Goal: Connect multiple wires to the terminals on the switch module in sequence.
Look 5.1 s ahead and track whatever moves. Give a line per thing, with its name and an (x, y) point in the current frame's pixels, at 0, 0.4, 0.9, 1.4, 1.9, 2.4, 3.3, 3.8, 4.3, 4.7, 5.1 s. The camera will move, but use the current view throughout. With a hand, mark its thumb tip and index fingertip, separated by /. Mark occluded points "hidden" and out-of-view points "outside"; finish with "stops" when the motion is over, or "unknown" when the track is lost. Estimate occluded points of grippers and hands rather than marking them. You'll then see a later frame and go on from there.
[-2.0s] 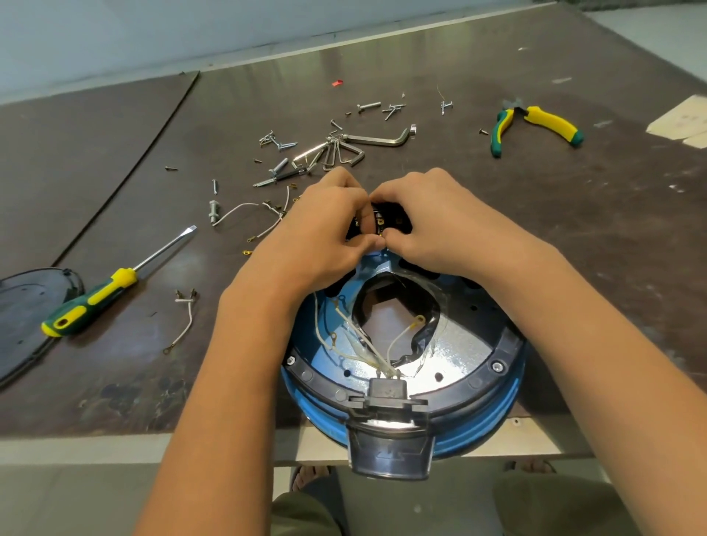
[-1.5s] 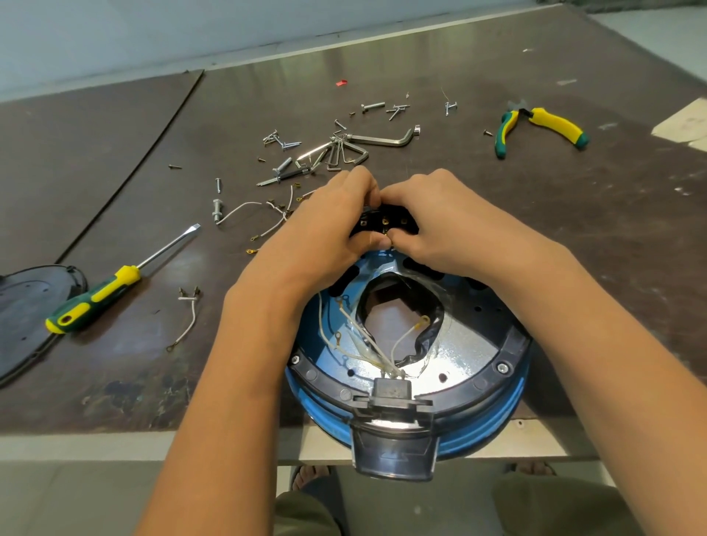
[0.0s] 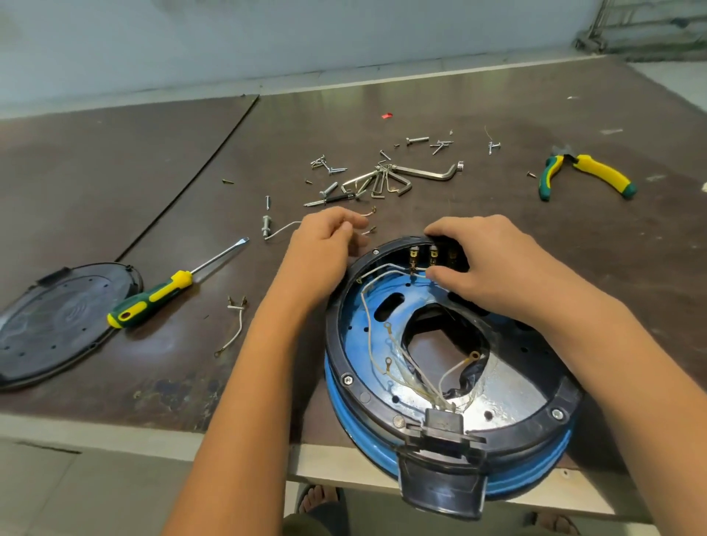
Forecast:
short white wire with brass terminals: hidden (352, 242) (357, 233) (376, 213) (452, 234) (462, 266) (454, 275) stops
left hand: (343, 230)/(367, 227) (323, 258)/(331, 254) (335, 241)/(337, 246) (358, 214)/(369, 229) (436, 229)/(440, 235) (448, 247)/(442, 255) (438, 260)/(428, 271) (441, 260)/(432, 270) (442, 260)/(436, 266) stops
right hand: (424, 267)/(420, 230) (421, 263)/(419, 223) (421, 258)/(421, 224) (431, 234)/(423, 206) (459, 231)/(457, 218) (465, 277)/(470, 260) (462, 284)/(463, 283) (464, 283)/(464, 281) (466, 278)/(465, 276) stops

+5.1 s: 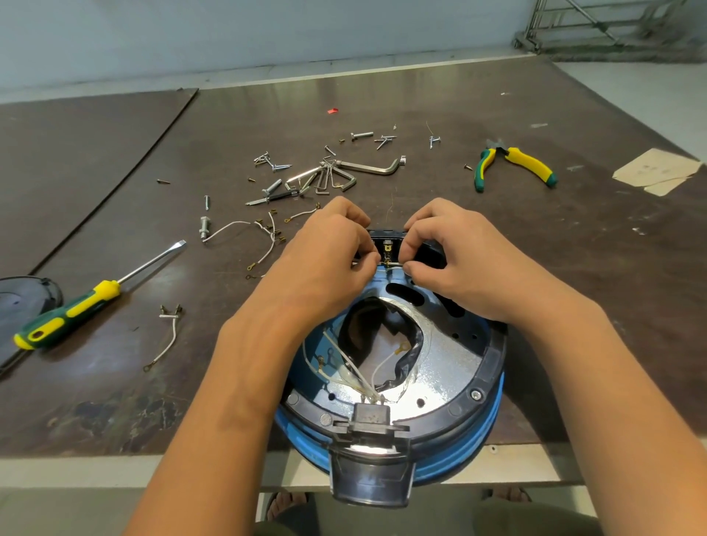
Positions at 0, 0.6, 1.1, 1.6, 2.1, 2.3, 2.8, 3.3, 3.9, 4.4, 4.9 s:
left hand: (378, 251)/(375, 257) (375, 252)/(373, 256) (376, 266)/(377, 261) (376, 267)/(380, 263) (370, 266)/(381, 268) (369, 266)/(379, 268) (374, 263)/(377, 264) (369, 265)/(378, 267) (365, 266)/(378, 269) (384, 279)/(387, 262) (412, 271)/(399, 269)
right hand: (401, 268)/(399, 266) (399, 268)/(399, 267) (403, 267)/(390, 211) (423, 253)/(394, 217) (419, 252)/(392, 220) (410, 253)/(393, 224) (416, 251)/(393, 224) (410, 259)/(393, 220) (410, 261)/(395, 224) stops

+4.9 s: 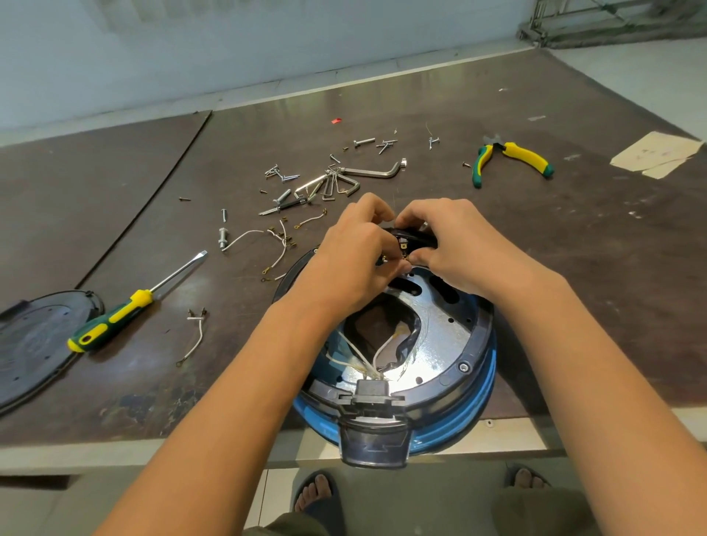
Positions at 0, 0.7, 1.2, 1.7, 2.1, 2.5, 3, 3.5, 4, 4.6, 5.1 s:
short white wire with brass terminals: hidden hidden hidden hidden hidden (396, 263) (397, 261) (396, 259) (375, 261) stops
left hand: (409, 265)/(398, 264) (408, 262)/(400, 263) (406, 261)/(398, 261) (408, 258)/(400, 261) (405, 261)/(398, 256) (388, 261)/(384, 216) (389, 260)/(385, 222) (388, 259)/(381, 215) (269, 247)/(283, 235) (282, 255)/(294, 247) (269, 260)/(270, 245)
right hand: (408, 256)/(393, 226) (408, 254)/(392, 225) (407, 256)/(392, 225) (406, 255)/(392, 224) (407, 252)/(393, 225) (409, 252)/(393, 227) (406, 260)/(393, 226) (401, 259)/(395, 226) (402, 257)/(396, 217) (386, 239)/(392, 219) (390, 241)/(393, 222)

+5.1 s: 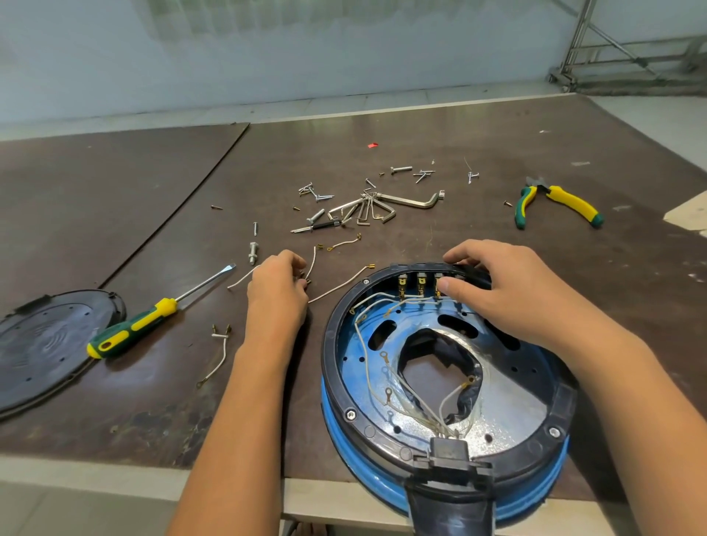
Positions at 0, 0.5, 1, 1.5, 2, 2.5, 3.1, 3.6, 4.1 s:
curved white wire with brass terminals: (306, 282) (303, 283) (379, 241) (417, 252) (448, 272) (452, 293) stops
left hand: (300, 281)/(302, 265) (290, 291)/(300, 263) (346, 265)/(349, 226) (379, 276)/(384, 241) (445, 278)/(445, 261) (450, 292)/(443, 296) (452, 297)/(446, 300) stops
right hand: (438, 279)/(440, 258) (438, 279)/(439, 263) (448, 259)/(446, 238) (462, 256)/(457, 227) (459, 263)/(447, 244) (457, 295)/(444, 265) (461, 290)/(448, 257) stops

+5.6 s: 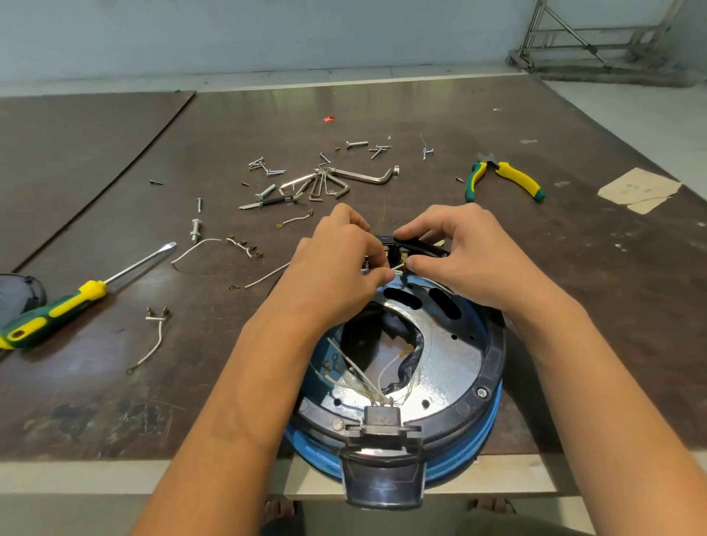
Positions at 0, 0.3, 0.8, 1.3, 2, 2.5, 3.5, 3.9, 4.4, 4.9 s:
curved white wire with brass terminals: (398, 267) (399, 266) (370, 281) (370, 281) (370, 281) (370, 281) hidden hidden hidden hidden
long white wire with ring terminal: (266, 276) (266, 276) (266, 276) (263, 265) (278, 227) (330, 240) (370, 264) stops
left hand: (400, 271)/(392, 272) (397, 269)/(389, 272) (266, 261)/(271, 250) (256, 268)/(258, 274) (286, 231)/(281, 236) (329, 249)/(335, 248) (371, 256)/(364, 265) (374, 248)/(368, 261) (372, 255)/(366, 267) (374, 259)/(366, 272)
right hand: (408, 258)/(392, 235) (410, 258)/(392, 235) (411, 252)/(393, 225) (409, 251)/(391, 228) (411, 226)/(397, 205) (389, 239)/(382, 230) (389, 256)/(376, 233) (390, 257)/(375, 235) (385, 258)/(386, 252) (386, 260)/(379, 218)

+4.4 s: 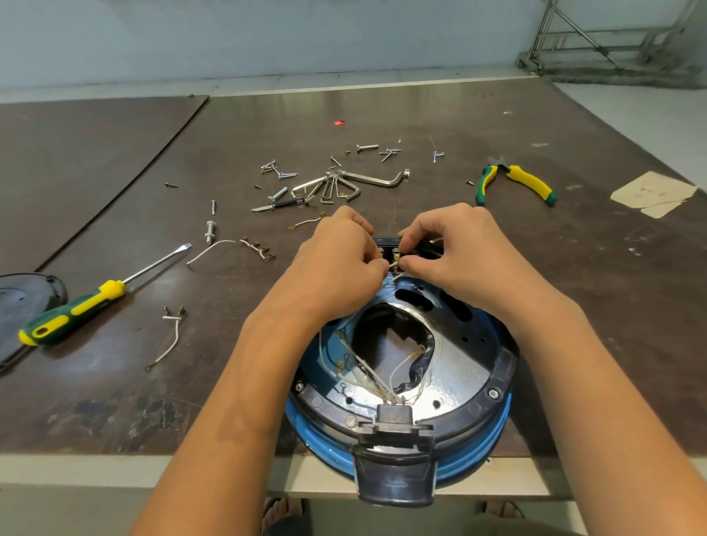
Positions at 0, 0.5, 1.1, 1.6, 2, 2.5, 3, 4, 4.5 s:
right hand: (398, 260)/(398, 254) (399, 262)/(392, 221) (401, 259)/(389, 246) (400, 263)/(393, 236) (400, 263)/(393, 238) (398, 263)/(392, 237) (399, 262)/(392, 237) (399, 261)/(391, 235) (399, 260)/(392, 231)

